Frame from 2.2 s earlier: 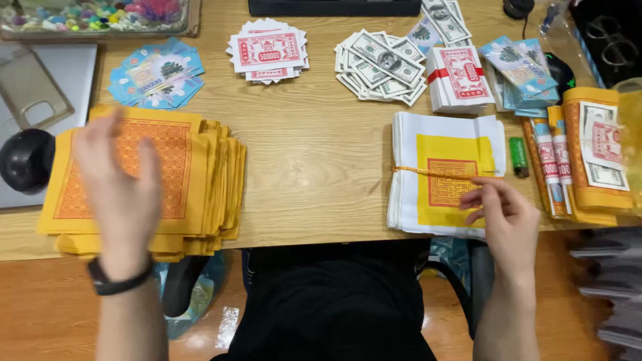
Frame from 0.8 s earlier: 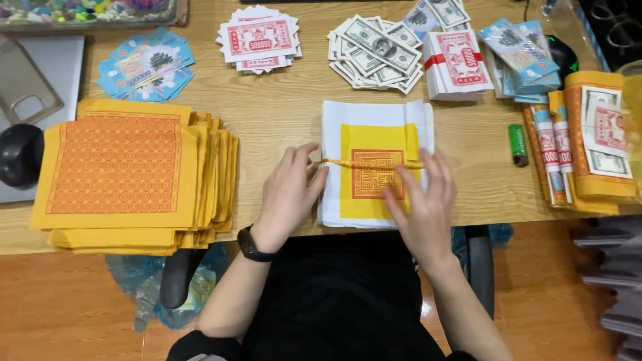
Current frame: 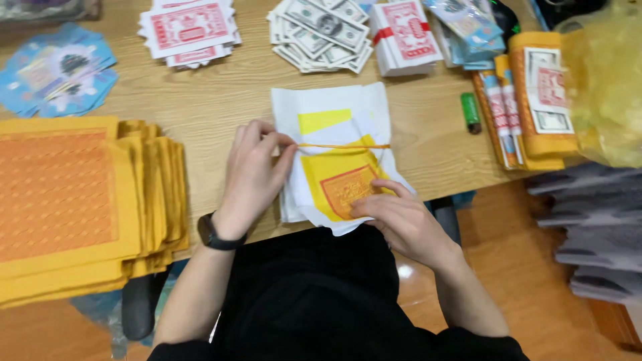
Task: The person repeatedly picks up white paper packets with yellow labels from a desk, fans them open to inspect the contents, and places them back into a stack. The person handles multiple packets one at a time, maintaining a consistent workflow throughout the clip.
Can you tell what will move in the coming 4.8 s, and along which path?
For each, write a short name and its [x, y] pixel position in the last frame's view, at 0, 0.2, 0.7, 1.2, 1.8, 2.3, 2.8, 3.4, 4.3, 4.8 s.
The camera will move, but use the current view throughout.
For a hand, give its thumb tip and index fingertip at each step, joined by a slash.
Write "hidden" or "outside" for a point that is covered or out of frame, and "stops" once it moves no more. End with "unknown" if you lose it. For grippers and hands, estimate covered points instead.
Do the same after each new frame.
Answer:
string-tied bundle of white joss paper: [336, 145] [330, 150] [334, 150] [337, 164] [337, 164] [337, 164] [337, 164] [361, 152] [343, 150] [343, 147]
joss paper cover sheet with red print: [346, 183] [352, 236] [480, 169] [497, 225] [361, 324] outside hidden hidden hidden hidden
white paper packet with yellow square: hidden hidden hidden hidden hidden hidden hidden hidden [355, 167] [370, 219]
left hand: [294, 151]/[290, 148] [292, 149]/[289, 146] [290, 162]/[285, 152] [376, 227]/[376, 206] [389, 235]/[420, 247] outside outside [318, 245]/[326, 229] [342, 197]/[348, 173] [399, 301]/[391, 264]
right hand: [365, 219]/[353, 215] [418, 215]/[394, 210] [517, 153]/[531, 154] [546, 223]/[546, 216] [367, 284]/[381, 287] [341, 254]/[326, 260] [345, 255]/[331, 256] [416, 196]/[404, 185] [432, 168]/[408, 148] [393, 208]/[386, 185]

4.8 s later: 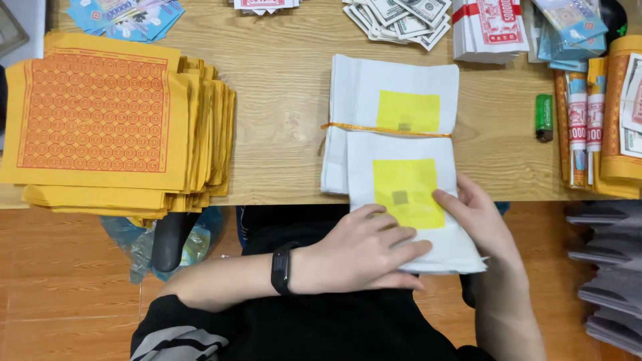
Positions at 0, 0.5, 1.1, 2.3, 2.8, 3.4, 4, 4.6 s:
string-tied bundle of white joss paper: [391, 118] [384, 130] [317, 130] stops
white paper packet with yellow square: [406, 198] [540, 238] [455, 128] [438, 158] [434, 157] stops
left hand: [425, 283]/[423, 245] [467, 178]/[451, 161] [412, 120]/[427, 91] [431, 158]/[434, 107] [431, 161]/[431, 106] [428, 160]/[428, 108] [425, 160]/[429, 108] [434, 169]/[431, 107]
right hand: [432, 193]/[429, 168] [572, 226]/[565, 211] [485, 128]/[481, 108] [446, 147]/[449, 113] [441, 147]/[444, 114] [440, 148]/[443, 111] [437, 150]/[441, 116] [436, 144]/[440, 119]

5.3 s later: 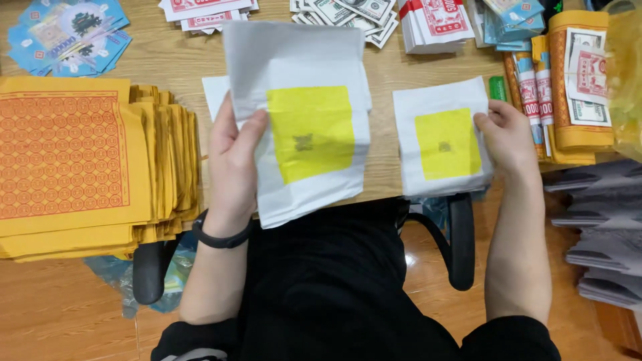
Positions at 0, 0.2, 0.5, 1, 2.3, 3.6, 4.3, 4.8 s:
white paper packet with yellow square: [306, 128] [356, 133] [383, 113] [461, 118] [430, 133] [439, 126] stops
white paper packet with yellow square: [444, 140] [441, 130] [427, 76] stops
white paper packet with yellow square: hidden hidden hidden hidden hidden [299, 134] [347, 215] [361, 146]
left hand: [264, 112]/[260, 80] [323, 112]/[329, 84] [347, 98]/[341, 69] [395, 102]/[397, 80] [426, 152]/[415, 114] [211, 171]/[248, 155] [298, 239]/[304, 212] [356, 211]/[344, 151]
right hand: [477, 114]/[474, 107] [470, 102]/[471, 94] [504, 138]/[454, 113] [513, 114]/[553, 81] [428, 124]/[438, 94] [318, 184]/[312, 156] [389, 188]/[366, 185] [389, 164]/[385, 157]

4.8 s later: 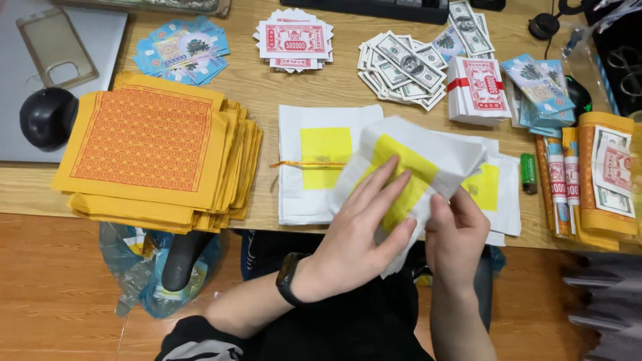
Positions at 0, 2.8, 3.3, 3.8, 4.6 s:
white paper packet with yellow square: [403, 183] [336, 157] stops
left hand: [411, 223]/[409, 172] [227, 255]/[214, 246] [252, 243]/[242, 240] [347, 213]/[352, 174] [294, 156]/[285, 132]

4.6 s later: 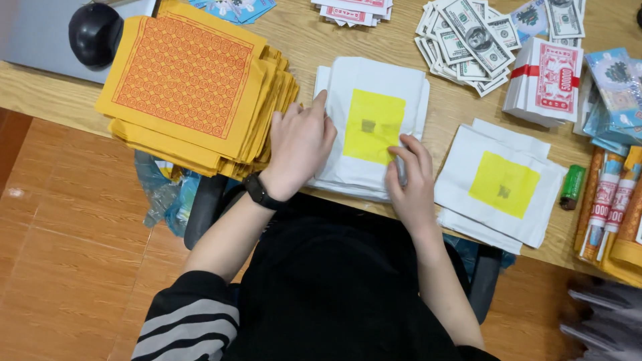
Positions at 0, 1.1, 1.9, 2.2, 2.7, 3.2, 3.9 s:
white paper packet with yellow square: [371, 125] [427, 142] [402, 155] [410, 160] [411, 164] stops
left hand: [328, 120]/[323, 91] [418, 178]/[419, 127] [397, 158]/[396, 127] [402, 163]/[405, 137] [401, 167]/[407, 139] [403, 168]/[403, 137] [395, 160]/[397, 135]
right hand: [393, 163]/[391, 148] [421, 154]/[429, 139] [404, 164]/[421, 129] [406, 169]/[430, 128] [411, 178]/[432, 134] [410, 175]/[429, 134] [401, 182]/[424, 142]

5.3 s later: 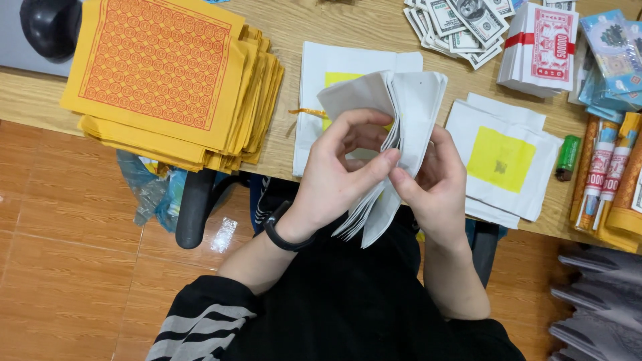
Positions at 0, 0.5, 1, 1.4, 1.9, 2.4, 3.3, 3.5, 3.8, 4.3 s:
white paper packet with yellow square: [393, 148] [393, 149] [388, 147] [393, 137] [386, 147] [399, 149] [386, 153] [395, 160] [454, 197] [538, 176]
white paper packet with yellow square: hidden hidden hidden hidden [485, 183] [494, 159] [500, 167] [498, 162] [510, 112] [510, 112]
left hand: [395, 154]/[385, 119] [393, 153]/[385, 121] [384, 146]/[382, 119] [396, 164]/[386, 140] [359, 140]/[352, 131] [352, 124]/[348, 115] [346, 124]/[347, 115] [356, 132]/[358, 123] [443, 194]/[448, 189] [503, 142]/[516, 121]
right hand: [393, 168]/[414, 123] [389, 169]/[411, 121] [392, 163]/[409, 121] [401, 167]/[413, 143] [579, 168]/[582, 137] [545, 167]/[535, 159] [549, 154]/[546, 146] [549, 149]/[547, 142] [584, 164]/[588, 136] [579, 174]/[571, 170]

